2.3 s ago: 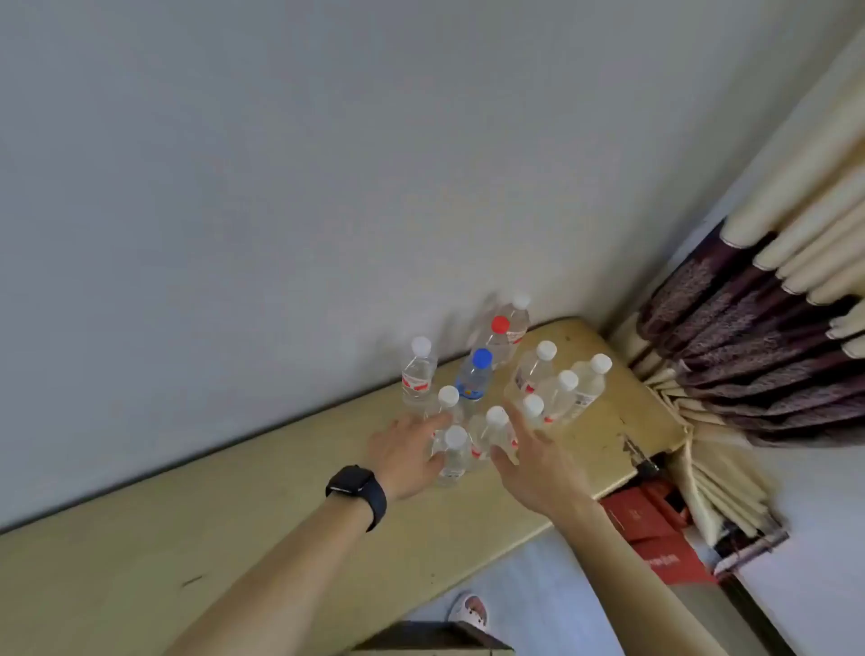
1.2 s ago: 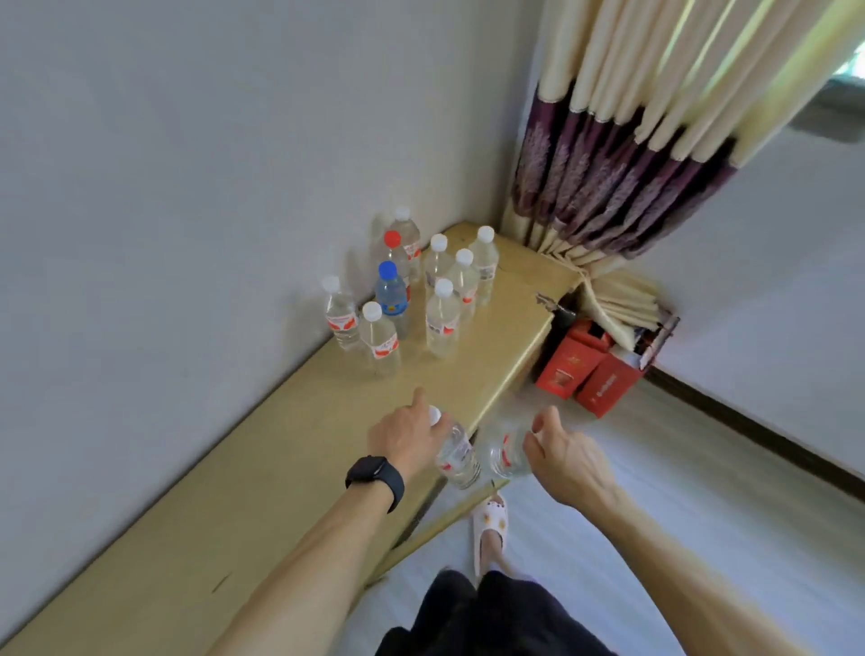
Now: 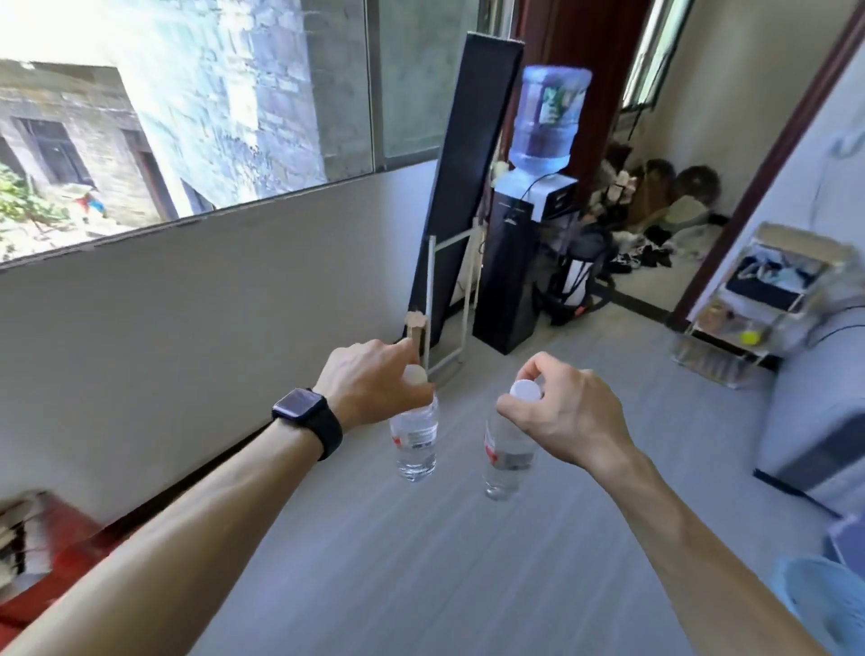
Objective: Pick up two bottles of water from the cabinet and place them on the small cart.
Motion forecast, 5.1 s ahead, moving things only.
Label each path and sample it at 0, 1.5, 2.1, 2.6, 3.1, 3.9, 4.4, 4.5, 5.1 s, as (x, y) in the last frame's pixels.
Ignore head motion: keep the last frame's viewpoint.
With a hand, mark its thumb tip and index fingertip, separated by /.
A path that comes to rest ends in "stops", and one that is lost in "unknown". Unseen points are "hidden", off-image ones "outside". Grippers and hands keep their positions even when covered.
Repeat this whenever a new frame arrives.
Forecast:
clear water bottle with white cap and red-white label: (415, 426) (761, 223) (784, 207) (804, 208) (818, 209) (825, 215) stops
clear water bottle with white cap and red-white label: (511, 444) (834, 238) (837, 217) (847, 221) (853, 217) (842, 218) stops
left hand: (428, 381)/(410, 368) (796, 188)/(789, 186) (815, 176)/(809, 177) (833, 180)/(827, 182) (844, 186)/(837, 187) (843, 195)/(836, 196) stops
right hand: (504, 398)/(528, 394) (850, 198)/outside (856, 186)/outside (864, 193)/outside outside (850, 195)/(857, 200) (857, 197)/outside (855, 200)/(863, 204) (853, 198)/(858, 203)

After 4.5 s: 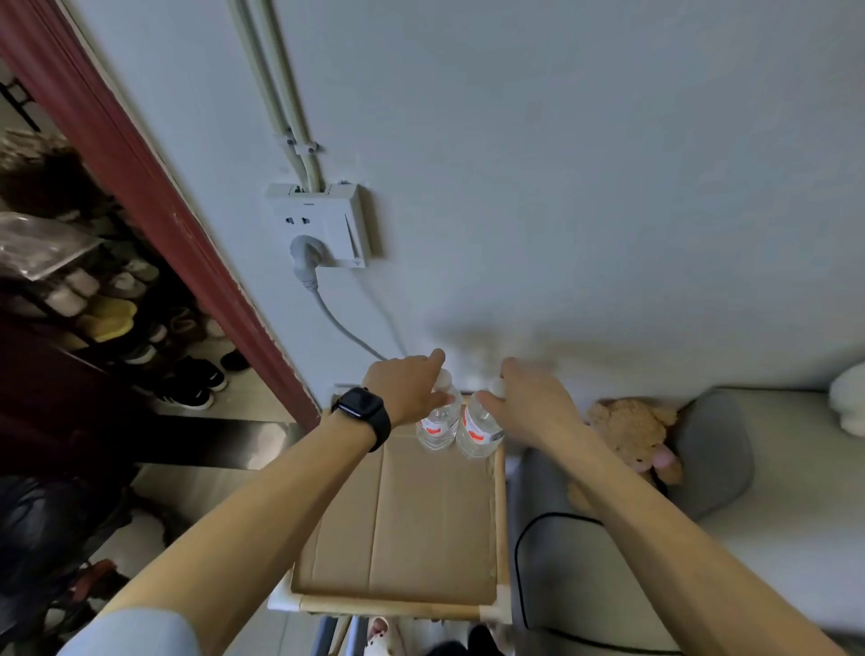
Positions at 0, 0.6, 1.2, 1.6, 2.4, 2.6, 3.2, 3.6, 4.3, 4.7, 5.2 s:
left hand: (449, 390)/(427, 371) (451, 396)/(435, 378) (438, 395)/(423, 379) (455, 397)/(440, 383) (449, 410)/(434, 375) (451, 409)/(435, 371) (421, 432)/(404, 397) (331, 536)/(332, 516) unknown
right hand: (481, 388)/(506, 376) (474, 389)/(493, 384) (471, 390)/(487, 384) (476, 390)/(496, 387) (470, 392)/(487, 385) (470, 398)/(489, 380) (479, 425)/(500, 390) (418, 520)/(414, 508) unknown

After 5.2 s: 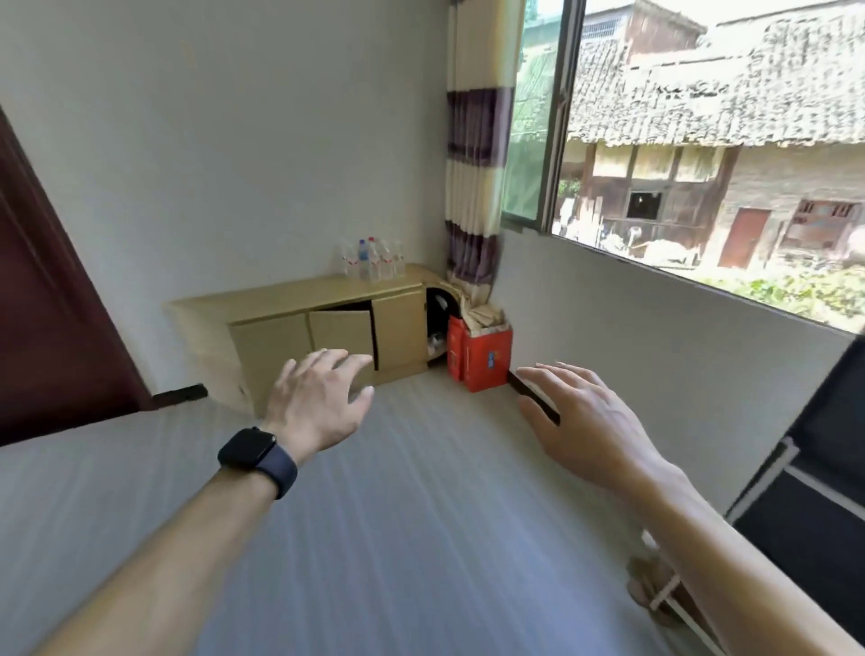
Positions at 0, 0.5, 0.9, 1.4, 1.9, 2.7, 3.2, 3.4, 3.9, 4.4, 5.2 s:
clear water bottle with white cap and red-white label: hidden (388, 262) (388, 262) (388, 262) (388, 262) (390, 260) (392, 269) (398, 267) (422, 261) (446, 288) (473, 346)
clear water bottle with white cap and red-white label: hidden (400, 259) (400, 259) (400, 259) (400, 259) (399, 255) (401, 266) (409, 266) (432, 271) (434, 299) (411, 365)
left hand: (371, 386)/(369, 355) (323, 273)/(319, 261) (325, 223)/(324, 213) (340, 208)/(338, 202) (358, 223)/(359, 221) (383, 240)/(388, 236) (389, 246)/(391, 244) (398, 244)/(398, 243) (420, 234)/(421, 233) (438, 251)/(445, 254) (458, 288)/(473, 293)
right hand: (523, 401)/(516, 370) (412, 252)/(410, 240) (391, 213)/(391, 205) (391, 201)/(390, 197) (387, 218)/(388, 216) (394, 233)/(398, 231) (397, 241)/(402, 243) (405, 241)/(411, 243) (426, 238)/(431, 240) (429, 254)/(429, 255) (418, 295)/(407, 298)

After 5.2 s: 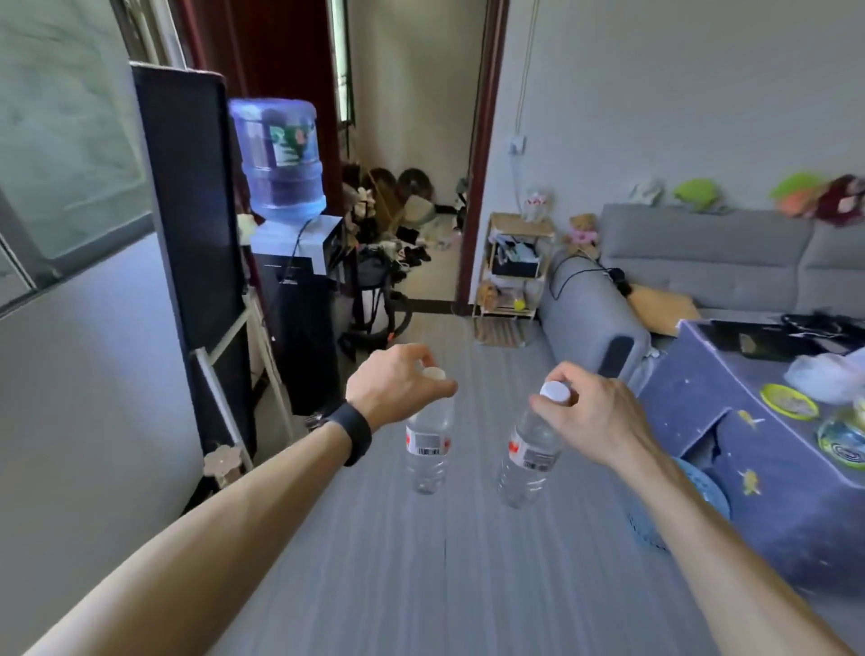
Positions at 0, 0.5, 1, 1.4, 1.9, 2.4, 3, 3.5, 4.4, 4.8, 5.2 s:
clear water bottle with white cap and red-white label: (428, 436) (476, 324) (487, 270) (494, 231) (503, 211) stops
clear water bottle with white cap and red-white label: (531, 449) (552, 343) (545, 277) (539, 242) (539, 221) (537, 212) (528, 202) (519, 206) stops
left hand: (459, 381)/(436, 374) (502, 271)/(487, 271) (507, 224)/(500, 225) (513, 192)/(503, 194) (517, 179)/(511, 179) (516, 177)/(510, 177) (513, 177)/(510, 177) stops
right hand: (535, 395)/(556, 394) (557, 288)/(570, 287) (546, 230)/(556, 231) (540, 200)/(548, 201) (539, 185)/(545, 186) (536, 179)/(541, 180) (528, 173)/(532, 174) (521, 179)/(524, 182) stops

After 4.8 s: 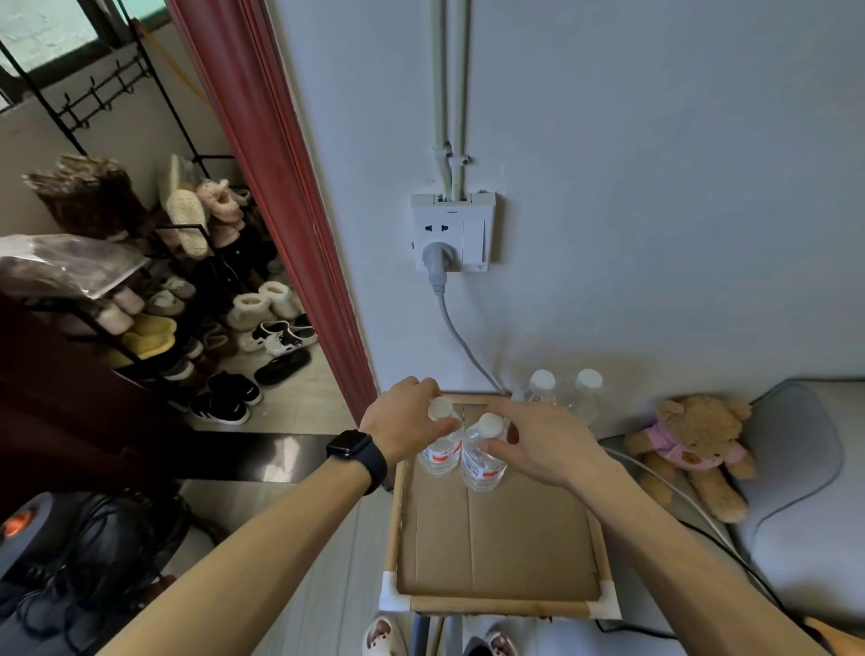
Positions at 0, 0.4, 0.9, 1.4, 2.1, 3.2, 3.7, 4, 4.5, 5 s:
clear water bottle with white cap and red-white label: (441, 441) (445, 427) (450, 424) (455, 418) stops
clear water bottle with white cap and red-white label: (484, 454) (485, 434) (486, 428) (490, 423) stops
left hand: (461, 415)/(438, 397) (460, 401)/(451, 383) (458, 401)/(454, 377) (462, 394)/(456, 372) (463, 391)/(457, 370) (463, 391)/(455, 371) (462, 393)/(453, 374) (463, 391)/(453, 372) (462, 393)/(452, 372) (462, 399)/(452, 373)
right hand: (480, 436)/(486, 414) (485, 404)/(498, 393) (484, 395)/(499, 382) (491, 386)/(501, 374) (489, 383)/(503, 369) (505, 388)/(497, 370) (501, 391)/(496, 366) (504, 393)/(498, 365) (500, 396)/(494, 356) (509, 393)/(495, 362)

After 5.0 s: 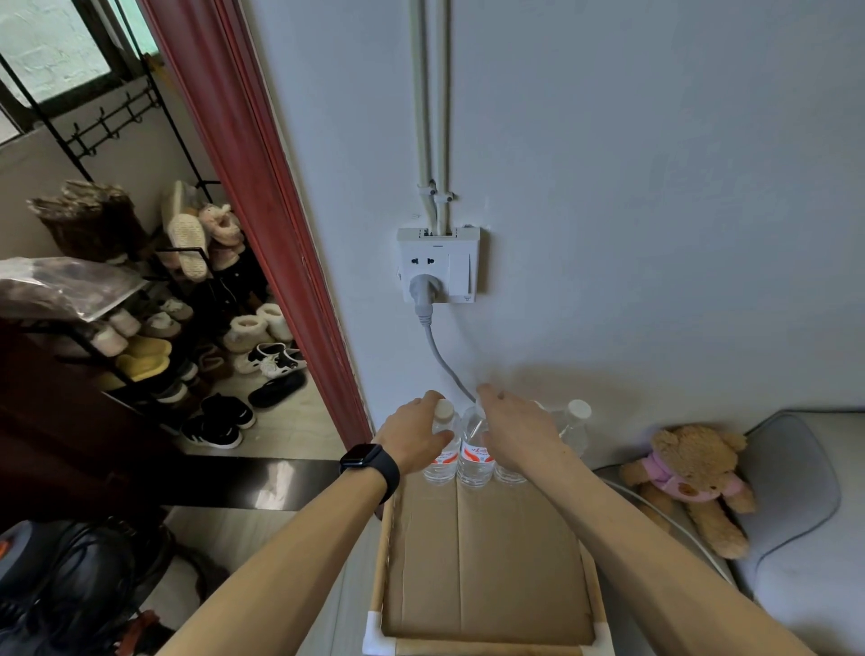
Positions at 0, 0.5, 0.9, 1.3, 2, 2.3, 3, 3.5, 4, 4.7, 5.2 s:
left hand: (451, 429)/(441, 403) (441, 449)/(425, 396) (397, 468)/(387, 422) (215, 584)/(190, 535) unknown
right hand: (498, 423)/(485, 392) (490, 431)/(484, 369) (472, 458)/(466, 427) (348, 533)/(327, 506) unknown

